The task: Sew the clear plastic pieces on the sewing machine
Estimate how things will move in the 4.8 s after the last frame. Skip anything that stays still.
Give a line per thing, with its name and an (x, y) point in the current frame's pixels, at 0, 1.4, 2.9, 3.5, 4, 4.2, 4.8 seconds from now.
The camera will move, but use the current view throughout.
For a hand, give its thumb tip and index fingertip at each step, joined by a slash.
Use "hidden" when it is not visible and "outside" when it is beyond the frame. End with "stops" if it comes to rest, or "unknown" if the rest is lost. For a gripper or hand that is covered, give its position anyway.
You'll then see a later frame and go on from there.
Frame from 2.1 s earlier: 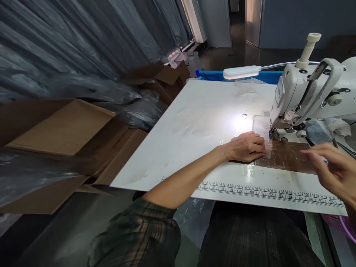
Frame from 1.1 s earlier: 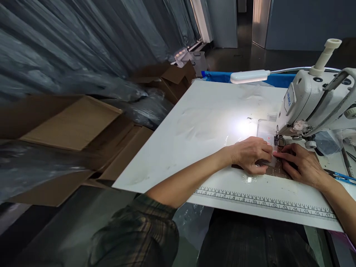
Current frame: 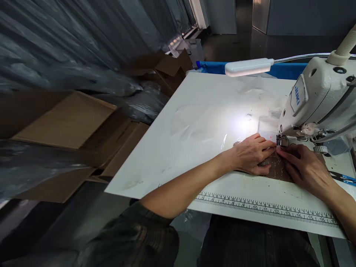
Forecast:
clear plastic piece: (269, 134) (268, 121) hidden hidden hidden hidden hidden
left hand: (270, 165)/(274, 151) (273, 158)/(276, 135) (247, 108)/(246, 109) (237, 111)/(235, 101) (217, 128)/(210, 130) (213, 125)/(208, 131) (186, 102)/(190, 114)
right hand: (286, 160)/(276, 150) (294, 151)/(289, 146) (290, 156)/(285, 146) (291, 158)/(286, 146) (289, 159)/(285, 148) (289, 158)/(286, 148) (291, 156)/(287, 147)

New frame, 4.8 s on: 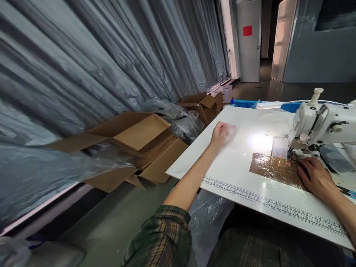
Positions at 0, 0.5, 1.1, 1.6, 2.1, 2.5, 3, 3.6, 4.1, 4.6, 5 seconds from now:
clear plastic piece: (229, 133) (291, 195) (285, 178) (284, 173) (283, 168) (280, 168) (281, 169) (282, 167) (291, 171) (287, 166) (273, 163)
left hand: (228, 121)/(228, 129) (300, 206)/(298, 198) (277, 177)/(276, 178) (281, 166)/(274, 165) (277, 153)/(272, 155) (271, 148)/(267, 151) (272, 149)/(268, 152) (272, 150)/(269, 152) (282, 186)/(291, 173) (281, 168)/(283, 161) (275, 155)/(276, 154)
right hand: (297, 166)/(295, 161) (300, 164)/(295, 164) (287, 184)/(279, 163) (293, 182)/(286, 176) (295, 160)/(297, 164) (290, 157)/(292, 162) (291, 157)/(294, 163) (295, 156)/(296, 165) (296, 171)/(308, 171) (299, 167)/(301, 170) (275, 162)/(271, 162)

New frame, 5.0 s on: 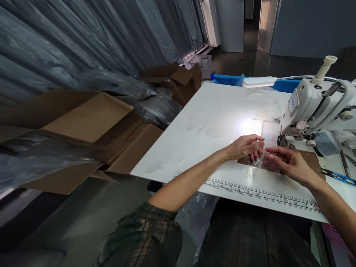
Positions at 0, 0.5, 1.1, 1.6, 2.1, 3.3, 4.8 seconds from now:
left hand: (267, 146)/(267, 143) (260, 148)/(258, 137) (257, 146)/(253, 134) (256, 148)/(256, 136) (257, 149)/(256, 137) (251, 113)/(250, 116) (273, 153)/(275, 149)
right hand: (268, 156)/(262, 153) (279, 159)/(271, 152) (282, 159)/(273, 154) (284, 159)/(273, 154) (285, 166)/(273, 164) (284, 166)/(273, 163) (283, 163)/(273, 158)

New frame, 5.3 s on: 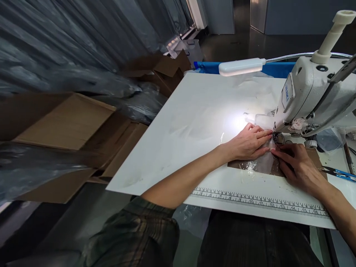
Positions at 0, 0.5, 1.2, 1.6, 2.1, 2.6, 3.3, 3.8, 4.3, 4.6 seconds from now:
clear plastic piece: (263, 158) (262, 158) (261, 158) (262, 158) (263, 159) (262, 158) (264, 159) (265, 158) (264, 151) (263, 147)
left hand: (270, 148)/(272, 137) (268, 147)/(272, 138) (268, 149)/(271, 138) (269, 148)/(273, 139) (269, 148)/(274, 139) (269, 148)/(274, 139) (268, 156)/(268, 152) (270, 152)/(270, 143) (271, 146)/(269, 138) (266, 136)/(267, 126)
right hand: (280, 160)/(270, 152) (280, 159)/(270, 151) (280, 160)/(268, 152) (280, 160)/(268, 151) (280, 160)/(269, 152) (279, 160)/(269, 151) (281, 160)/(270, 153) (280, 157)/(271, 148) (279, 157)/(270, 146) (292, 149)/(284, 146)

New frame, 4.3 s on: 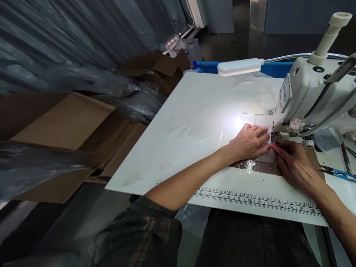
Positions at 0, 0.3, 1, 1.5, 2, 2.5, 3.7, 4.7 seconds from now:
clear plastic piece: (263, 151) (262, 146) (266, 148) (266, 148) (263, 143) (262, 132) (261, 122) (259, 100)
left hand: (270, 146)/(268, 138) (265, 136)/(266, 126) (264, 158)/(267, 158) (264, 162)/(267, 160) (264, 165)/(264, 160) (263, 162)/(269, 153) (267, 157)/(268, 139) (269, 106)/(263, 112)
right hand: (278, 156)/(269, 146) (290, 149)/(282, 146) (288, 148)/(281, 150) (286, 149)/(276, 147) (279, 156)/(269, 150) (278, 153)/(270, 144) unknown

